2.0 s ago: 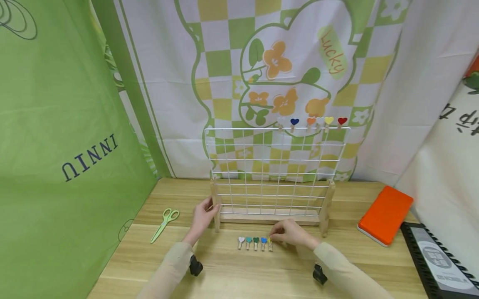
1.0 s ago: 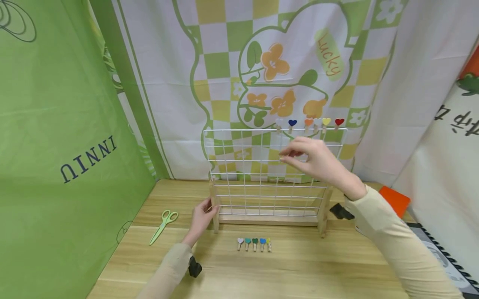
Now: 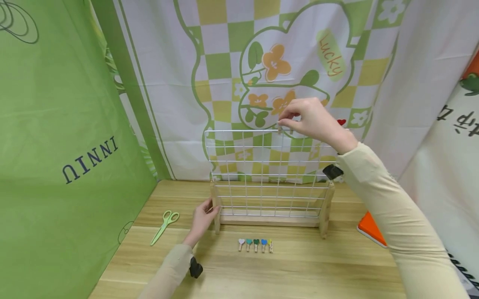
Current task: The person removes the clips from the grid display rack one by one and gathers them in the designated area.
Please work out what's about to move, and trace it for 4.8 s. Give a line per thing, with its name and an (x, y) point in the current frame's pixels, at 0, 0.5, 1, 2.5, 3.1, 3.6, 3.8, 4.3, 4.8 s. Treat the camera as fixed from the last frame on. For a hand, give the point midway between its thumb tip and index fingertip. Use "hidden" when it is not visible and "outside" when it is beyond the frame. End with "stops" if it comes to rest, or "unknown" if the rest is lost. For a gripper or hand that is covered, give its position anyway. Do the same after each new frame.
white heart clip: (280, 127) (280, 124) (279, 147) (277, 245) stops
right hand: (282, 123) (284, 120) (283, 145) (279, 238) (278, 238) (282, 214) (287, 189) (300, 123) (296, 123)

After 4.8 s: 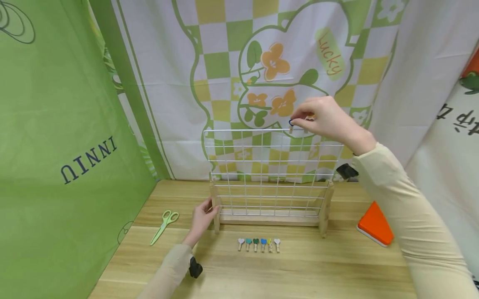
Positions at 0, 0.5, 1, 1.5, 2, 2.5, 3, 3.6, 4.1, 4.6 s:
navy heart clip: (291, 125) (291, 125) (291, 131) (284, 183) (283, 226) (284, 244) stops
right hand: (295, 122) (295, 122) (295, 128) (289, 179) (285, 222) (285, 236) (284, 237) (285, 228) (296, 168) (314, 117)

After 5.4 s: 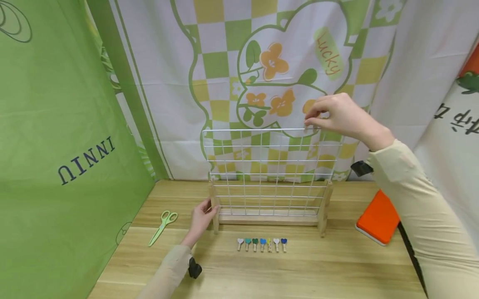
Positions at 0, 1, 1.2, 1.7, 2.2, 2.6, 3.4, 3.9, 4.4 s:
orange heart clip: (306, 127) (299, 146) (294, 171) (288, 223) (290, 245) stops
right hand: (309, 123) (303, 143) (297, 169) (289, 220) (291, 237) (290, 239) (292, 237) (290, 206) (317, 126)

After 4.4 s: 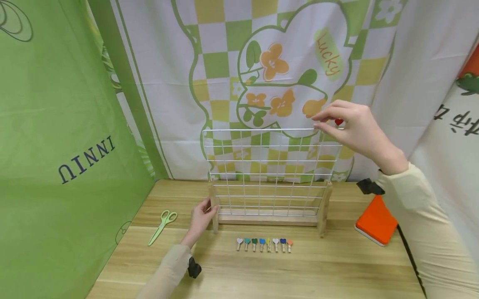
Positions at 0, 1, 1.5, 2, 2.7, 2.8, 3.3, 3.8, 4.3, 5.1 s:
white heart clip: (316, 125) (316, 126) (316, 126) (307, 133) (275, 201) (269, 210) (250, 251) (240, 268) (235, 267) (235, 267)
right hand: (317, 126) (318, 123) (319, 122) (312, 130) (278, 198) (272, 207) (252, 243) (241, 259) (238, 259) (259, 208)

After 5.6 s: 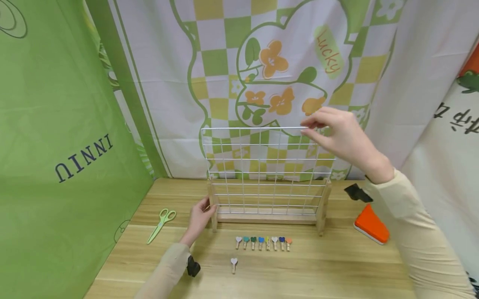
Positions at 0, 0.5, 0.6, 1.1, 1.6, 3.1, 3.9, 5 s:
yellow heart clip: (324, 122) (324, 123) (324, 122) (324, 123) (320, 124) (263, 247) (247, 265) (245, 267)
right hand: (305, 131) (325, 120) (326, 121) (326, 121) (323, 122) (266, 240) (248, 259) (248, 259)

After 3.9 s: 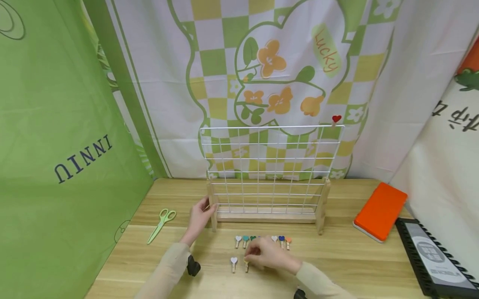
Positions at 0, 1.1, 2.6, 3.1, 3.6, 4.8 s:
red heart clip: (336, 120) (336, 120) (335, 121) (334, 122) (335, 120) (295, 185)
right hand: (248, 258) (247, 257) (338, 117) (337, 118) (338, 117) (298, 181)

